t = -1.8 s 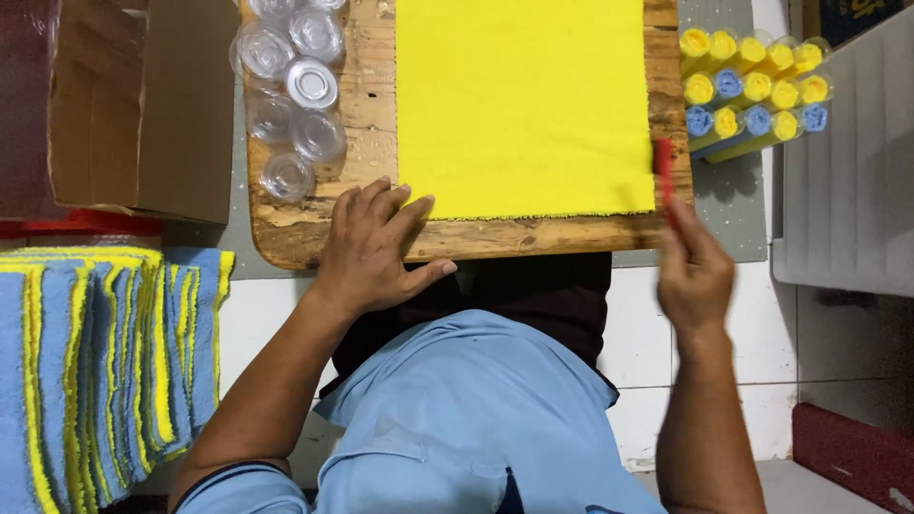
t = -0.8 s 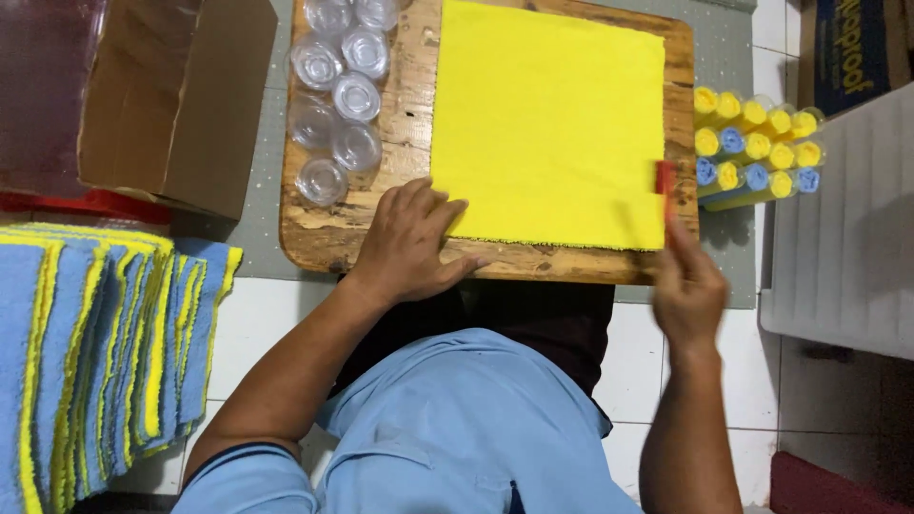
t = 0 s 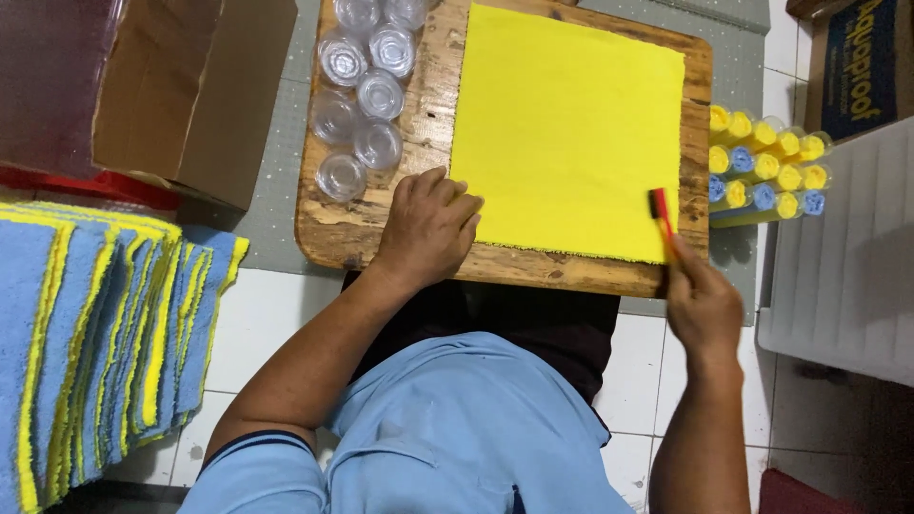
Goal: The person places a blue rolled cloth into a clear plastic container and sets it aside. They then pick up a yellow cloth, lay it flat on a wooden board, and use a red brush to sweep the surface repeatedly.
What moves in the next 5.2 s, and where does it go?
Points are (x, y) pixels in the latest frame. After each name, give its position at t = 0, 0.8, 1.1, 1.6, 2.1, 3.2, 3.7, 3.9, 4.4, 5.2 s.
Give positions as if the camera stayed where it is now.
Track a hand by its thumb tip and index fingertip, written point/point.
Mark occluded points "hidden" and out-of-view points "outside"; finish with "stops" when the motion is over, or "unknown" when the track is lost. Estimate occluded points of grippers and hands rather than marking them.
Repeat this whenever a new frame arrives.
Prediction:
red brush: (664, 221) (607, 207) (706, 212) (520, 180) (707, 196) (641, 174) (591, 177) (680, 202) (503, 160) (619, 148)
left hand: (476, 217)/(477, 203) (475, 221)/(481, 190) (474, 222)/(479, 193) (486, 210)/(486, 183) (487, 212)/(486, 186) (492, 208)/(491, 180) (499, 212)/(495, 177) (499, 212)/(495, 177) (500, 209)/(497, 172) (498, 210)/(495, 166)
right hand: (679, 271)/(670, 234) (631, 261)/(616, 223) (697, 268)/(697, 228) (557, 235)/(541, 215) (700, 253)/(701, 215) (650, 227)/(647, 195) (616, 234)/(599, 207) (700, 248)/(690, 213) (545, 206)/(525, 181) (636, 207)/(629, 182)

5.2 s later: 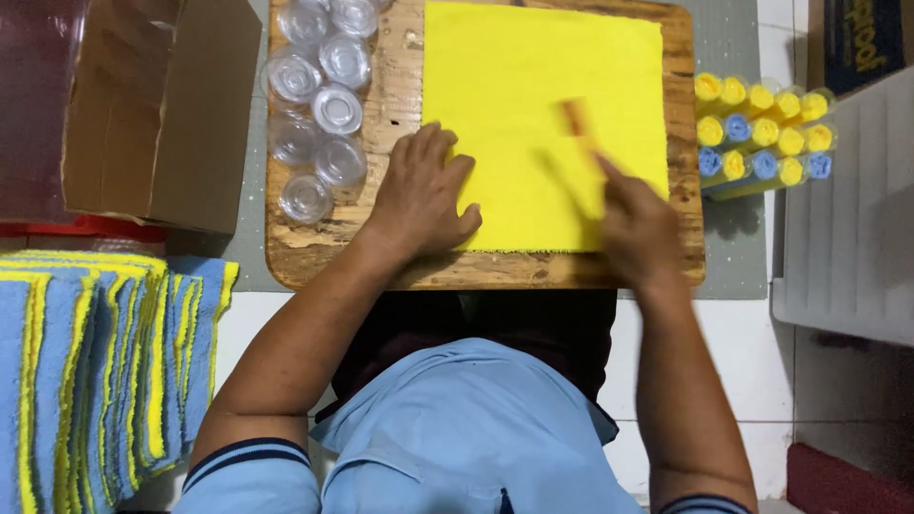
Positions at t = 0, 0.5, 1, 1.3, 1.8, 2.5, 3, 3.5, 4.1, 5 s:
red brush: (584, 136) (588, 150) (509, 130) (507, 129) (644, 117) (615, 130) (475, 107) (602, 117) (472, 96) (478, 80)
left hand: (470, 210)/(464, 166) (477, 208)/(467, 165) (481, 191)/(470, 150) (485, 191)/(472, 149) (485, 185)/(471, 137) (485, 168)/(464, 129) (484, 168)/(463, 119) (484, 166)/(464, 120) (477, 157)/(462, 107) (482, 141)/(460, 98)
right hand: (608, 193)/(599, 169) (617, 200)/(595, 174) (554, 182)/(535, 146) (542, 179)/(529, 165) (645, 178)/(647, 145) (637, 191)/(622, 151) (517, 162)/(501, 135) (625, 167)/(609, 132) (517, 145)/(493, 118) (522, 133)/(500, 103)

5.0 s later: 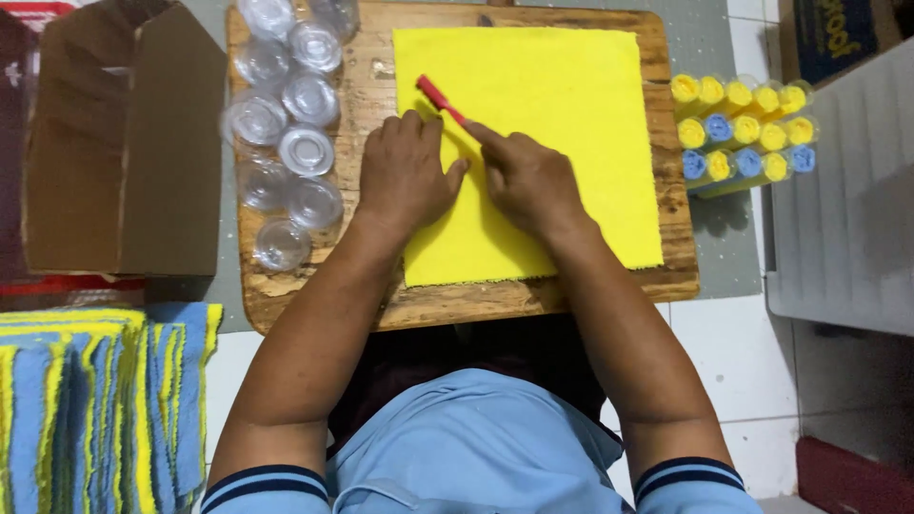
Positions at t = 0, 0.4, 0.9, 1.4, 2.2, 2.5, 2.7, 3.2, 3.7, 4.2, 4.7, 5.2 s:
red brush: (447, 106) (552, 116) (478, 102) (614, 115) (513, 102) (647, 96) (544, 70) (544, 91) (490, 72) (585, 87) (460, 63) (632, 79)
left hand: (457, 166)/(431, 124) (456, 166)/(428, 126) (461, 166)/(430, 117) (459, 165)/(435, 114) (438, 157)/(413, 105) (437, 158)/(412, 106) (438, 160)/(410, 103) (438, 163)/(410, 97) (435, 167)/(413, 89) (444, 157)/(418, 83) (425, 133)/(418, 65) (427, 137)/(415, 71)
right hand: (497, 156)/(472, 127) (588, 170)/(564, 131) (521, 150)/(502, 119) (633, 162)/(619, 132) (544, 139)/(527, 115) (658, 139)/(654, 111) (575, 131)/(558, 93) (570, 126)/(554, 105) (528, 122)/(511, 92) (611, 127)/(594, 101) (502, 104)/(480, 82) (651, 122)/(641, 95)

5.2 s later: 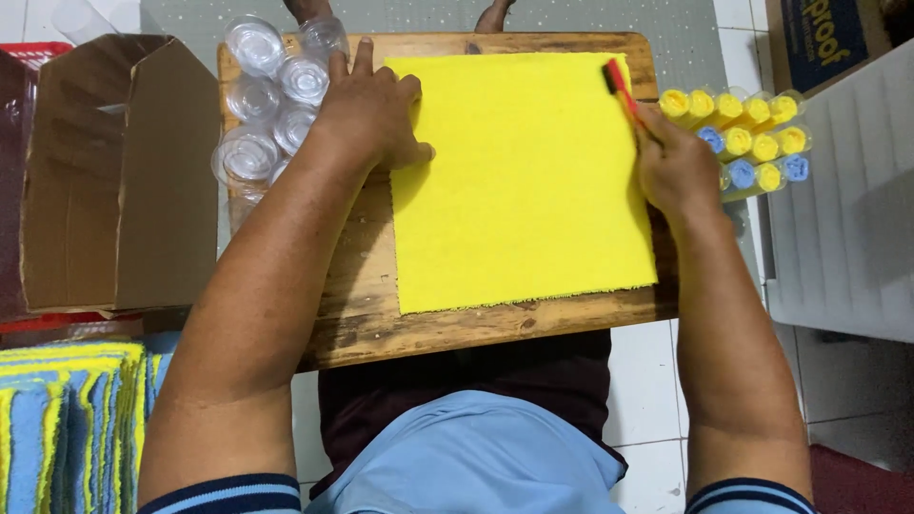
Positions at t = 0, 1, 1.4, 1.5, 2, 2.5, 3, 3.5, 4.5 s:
red brush: (626, 94) (589, 73) (653, 51) (605, 59) (443, 282) (433, 195) (427, 23) (459, 263) (470, 269)
left hand: (420, 158)/(406, 91) (418, 155)/(404, 83) (421, 149)/(416, 70) (433, 149)/(426, 83) (468, 357)/(443, 298) (463, 355)/(438, 302) (462, 353)/(440, 301) (475, 348)/(452, 299) (487, 347)/(465, 298)
right hand: (647, 137)/(635, 110) (617, 118)/(602, 89) (662, 100)/(663, 65) (630, 110)/(627, 76) (495, 278)/(475, 269) (474, 178)/(459, 180) (468, 40)/(453, 29) (505, 238)/(482, 240) (512, 232)/(491, 239)

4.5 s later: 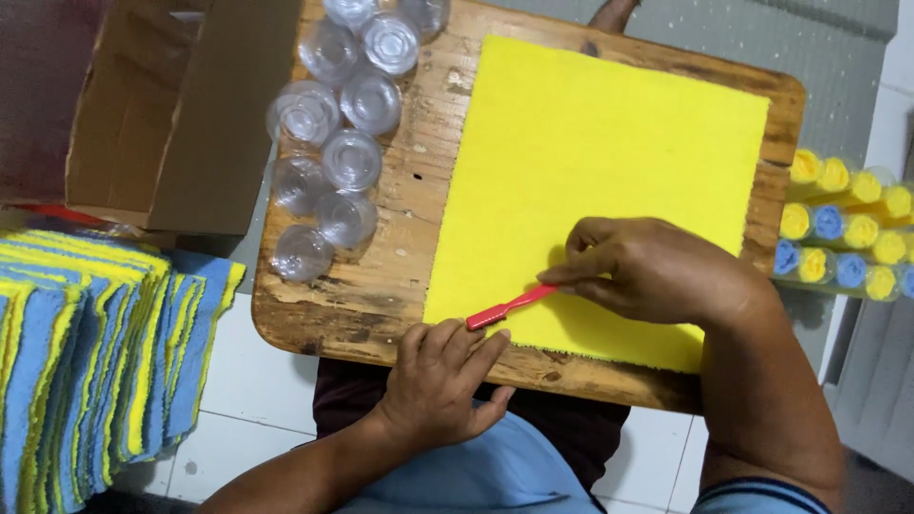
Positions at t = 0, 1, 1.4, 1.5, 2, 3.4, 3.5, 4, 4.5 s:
red brush: (517, 303) (560, 212) (547, 247) (570, 185) (595, 146) (579, 314) (580, 302) (666, 59) (596, 313)
left hand: (509, 386)/(502, 330) (508, 386)/(506, 329) (510, 391)/(510, 331) (509, 389)/(510, 331) (525, 397)/(522, 339) (555, 403)/(557, 340) (555, 401)/(557, 338) (552, 399)/(561, 341) (566, 409)/(574, 341)
right hand: (576, 279)/(550, 277) (629, 204)/(610, 198) (610, 232)/(587, 228) (635, 182)/(616, 175) (658, 173)/(640, 162) (651, 308)/(620, 299) (649, 291)/(621, 283) (718, 86)/(712, 68) (667, 313)/(637, 301)

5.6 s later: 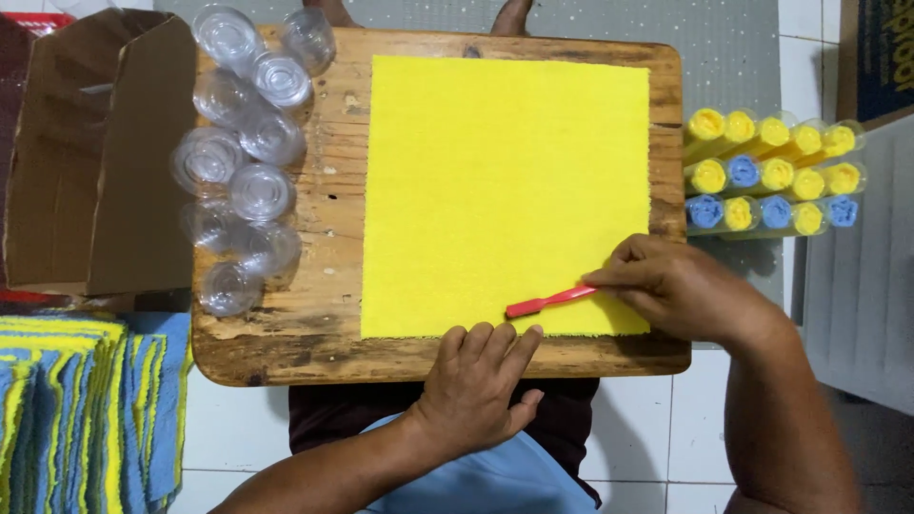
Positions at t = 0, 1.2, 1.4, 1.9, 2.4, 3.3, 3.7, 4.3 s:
red brush: (554, 300) (569, 302) (565, 270) (600, 33) (583, 299) (589, 182) (594, 281) (630, 35)
left hand: (536, 392)/(531, 324) (548, 386)/(541, 320) (546, 382)/(542, 320) (543, 383)/(546, 321) (558, 386)/(556, 318) (564, 390)/(567, 323) (574, 380)/(570, 313) (567, 381)/(572, 316)
right hand: (621, 286)/(591, 278) (633, 294)/(607, 287) (631, 258)/(606, 249) (649, 54)/(640, 39) (652, 292)/(623, 284) (656, 188)/(635, 181) (651, 277)/(627, 264) (671, 67)/(667, 48)

